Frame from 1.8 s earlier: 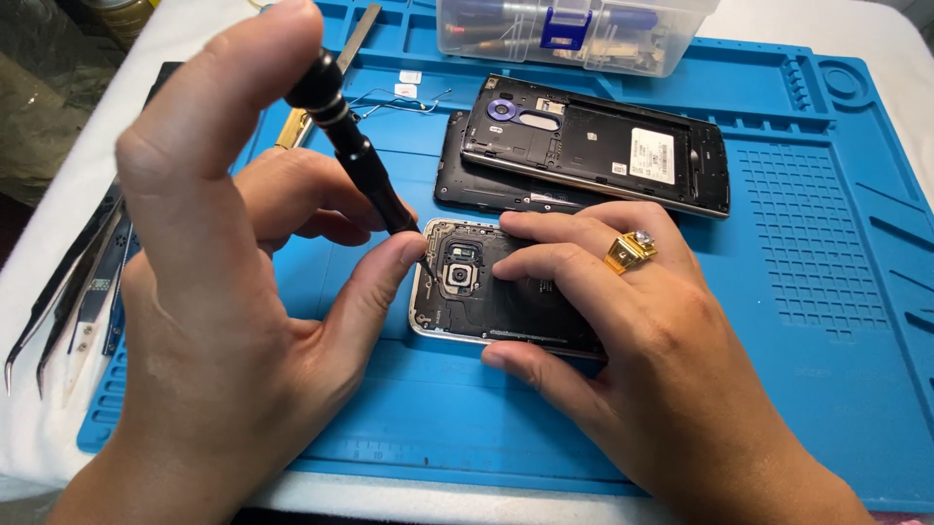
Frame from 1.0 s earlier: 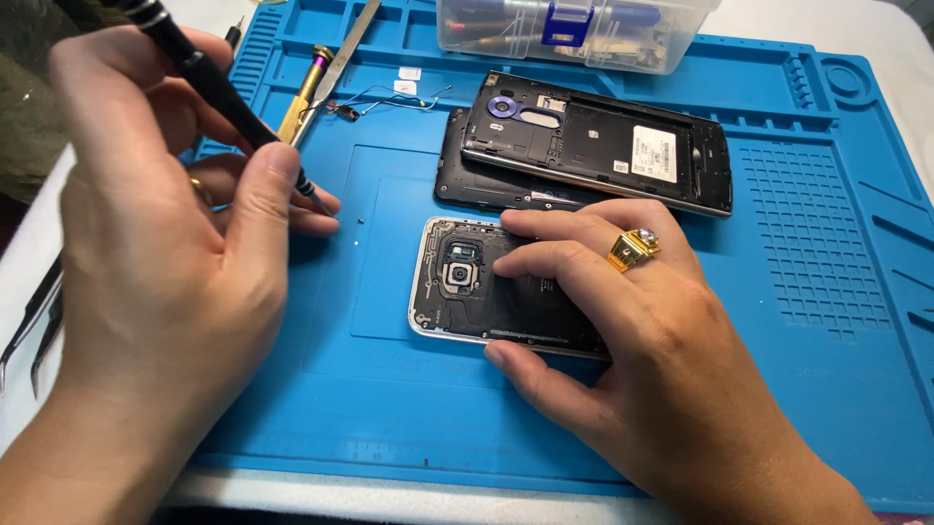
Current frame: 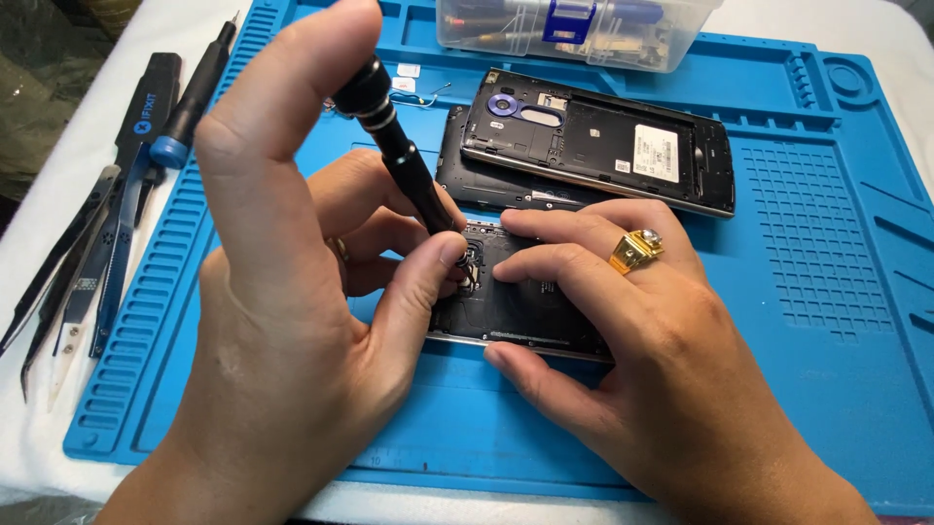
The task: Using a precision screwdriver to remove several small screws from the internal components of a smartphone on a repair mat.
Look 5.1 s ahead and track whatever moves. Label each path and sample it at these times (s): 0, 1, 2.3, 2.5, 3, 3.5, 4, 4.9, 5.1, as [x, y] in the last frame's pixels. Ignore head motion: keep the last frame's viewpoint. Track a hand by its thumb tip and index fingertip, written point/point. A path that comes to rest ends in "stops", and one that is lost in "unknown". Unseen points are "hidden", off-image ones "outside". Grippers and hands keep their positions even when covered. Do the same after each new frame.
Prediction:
black precision screwdriver: [409, 168] [479, 174] [453, 181] [397, 155] [426, 180] [433, 182] [441, 182] [473, 201] [454, 187]
left hand: [381, 189]/[330, 114] [396, 182]/[348, 81] [430, 217]/[394, 109] [414, 214]/[376, 101] [444, 227]/[414, 111] [456, 239]/[430, 116] [481, 232]/[462, 99] [463, 254]/[445, 109] [471, 268]/[457, 124]

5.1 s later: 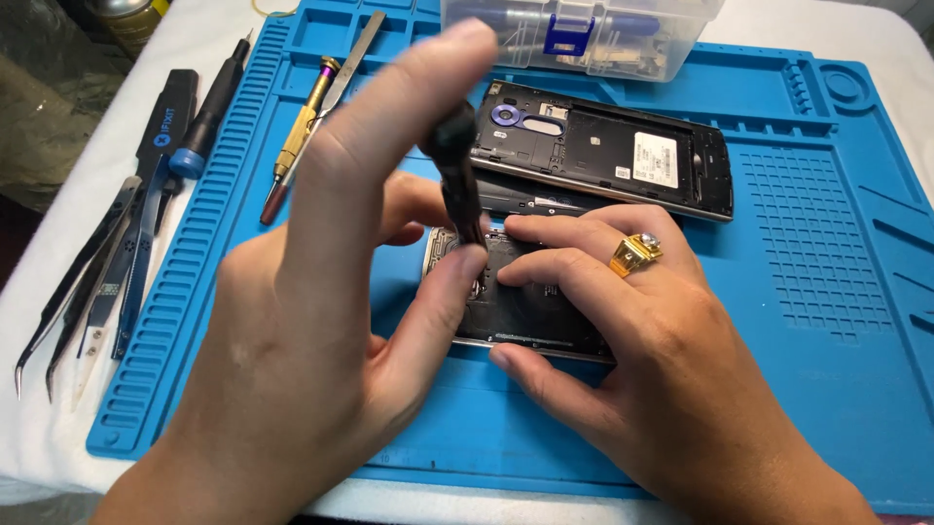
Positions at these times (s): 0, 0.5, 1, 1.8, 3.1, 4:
black precision screwdriver: [460, 193] [441, 202] [432, 197] [437, 195] [469, 178] [449, 182]
left hand: [477, 268]/[463, 134] [512, 266]/[514, 129] [498, 286]/[498, 145] [515, 297]/[528, 145] [501, 234]/[501, 49] [484, 246]/[434, 42]

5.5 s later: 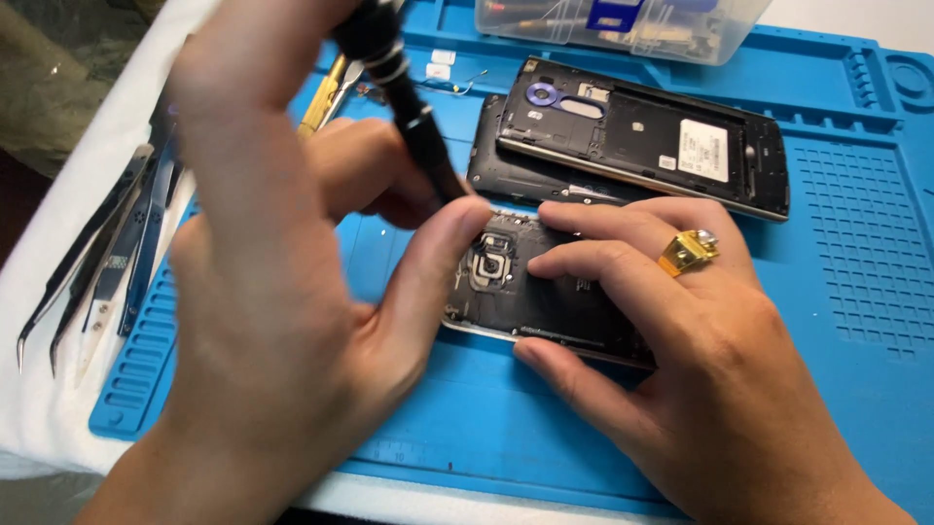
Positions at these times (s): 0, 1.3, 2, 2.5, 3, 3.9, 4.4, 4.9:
black precision screwdriver: [420, 134] [460, 213] [437, 217] [451, 226] [440, 217] [418, 202] [408, 193] [356, 167]
left hand: [466, 210]/[389, 111] [444, 271]/[511, 77] [450, 290]/[492, 31] [466, 289]/[502, 44] [456, 288]/[474, 46] [430, 293]/[420, 33] [438, 279]/[369, 30] [417, 253]/[252, 22]

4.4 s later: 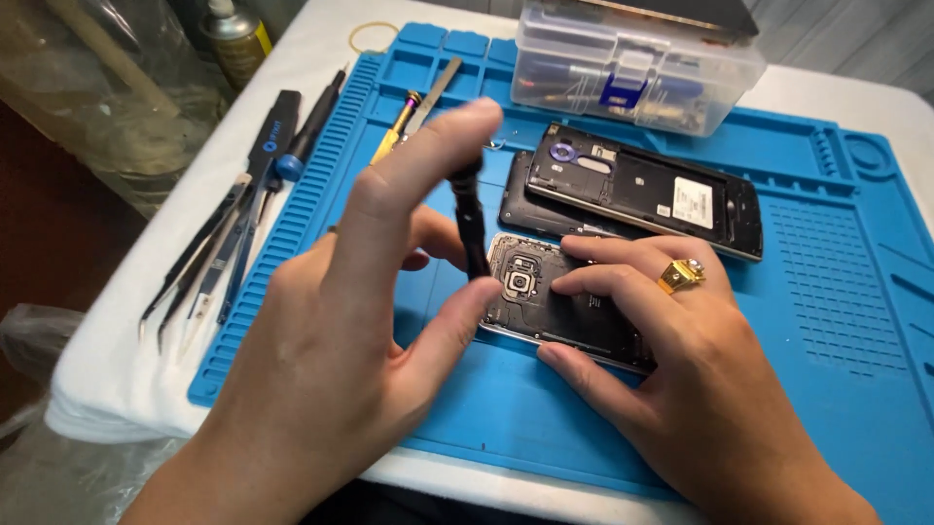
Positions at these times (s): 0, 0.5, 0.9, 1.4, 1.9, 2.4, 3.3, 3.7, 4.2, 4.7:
black precision screwdriver: [470, 222] [431, 202] [437, 219] [445, 226] [447, 226] [516, 246] [572, 255] [556, 240] [535, 238] [540, 243]
left hand: [482, 288]/[461, 117] [465, 269]/[380, 106] [465, 276]/[393, 127] [456, 298]/[390, 159] [464, 306]/[404, 167] [515, 303]/[474, 166] [526, 288]/[494, 144] [539, 283]/[515, 140] [531, 306]/[510, 172] [536, 311]/[520, 181]

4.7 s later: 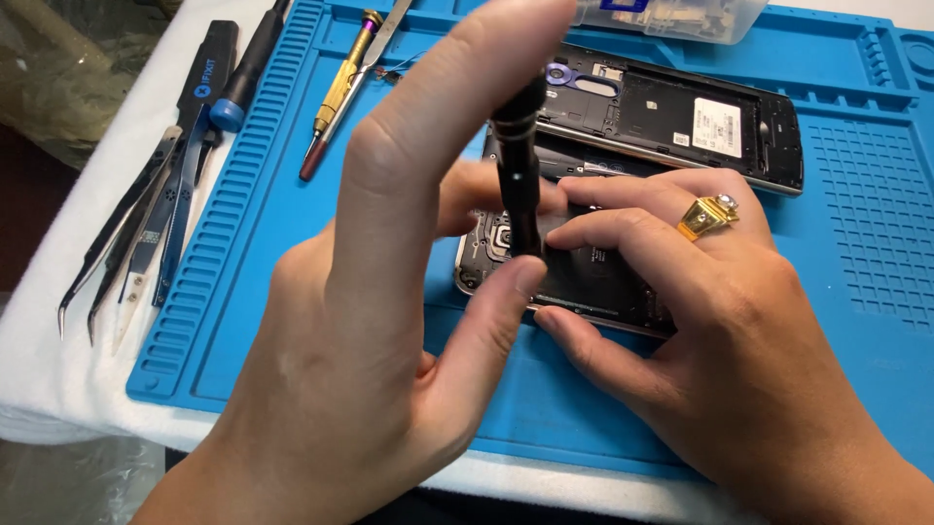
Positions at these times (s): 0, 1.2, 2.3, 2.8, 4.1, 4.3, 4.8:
black precision screwdriver: [518, 178] [497, 182] [542, 208] [540, 209] [516, 215] [503, 200] [539, 204]
left hand: [520, 266]/[484, 90] [539, 262]/[524, 88] [552, 277]/[574, 72] [540, 259]/[551, 75] [512, 271]/[503, 129] [517, 258]/[508, 121] [553, 258]/[553, 143]
right hand: [544, 309]/[562, 246] [559, 319]/[579, 243] [664, 348]/[684, 271] [659, 352]/[678, 274] [661, 346]/[675, 285] [658, 346]/[672, 286] [650, 338]/[673, 284]

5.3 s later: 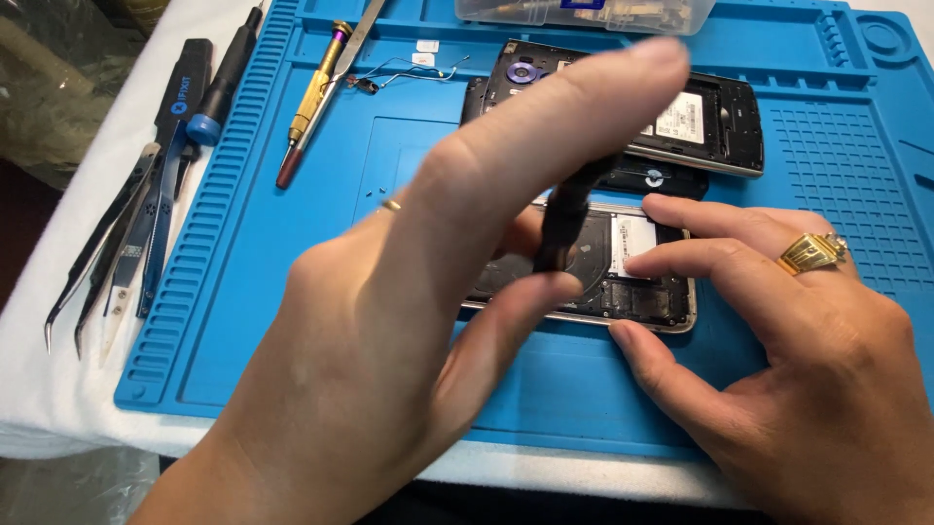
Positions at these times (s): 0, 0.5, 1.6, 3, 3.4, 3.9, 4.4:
black precision screwdriver: [563, 219] [549, 193] [531, 207] [611, 208] [665, 247] [685, 250] [673, 235]
left hand: [483, 240]/[460, 133] [496, 220]/[475, 118] [471, 229]/[440, 146] [522, 229]/[497, 165] [509, 220]/[482, 161] [492, 232]/[460, 179] [546, 180]/[523, 125]
right hand: [621, 323]/[635, 269] [621, 325]/[633, 271] [620, 326]/[633, 271] [621, 321]/[637, 271] [626, 325]/[650, 266] [635, 328]/[655, 270] [649, 337]/[663, 282]

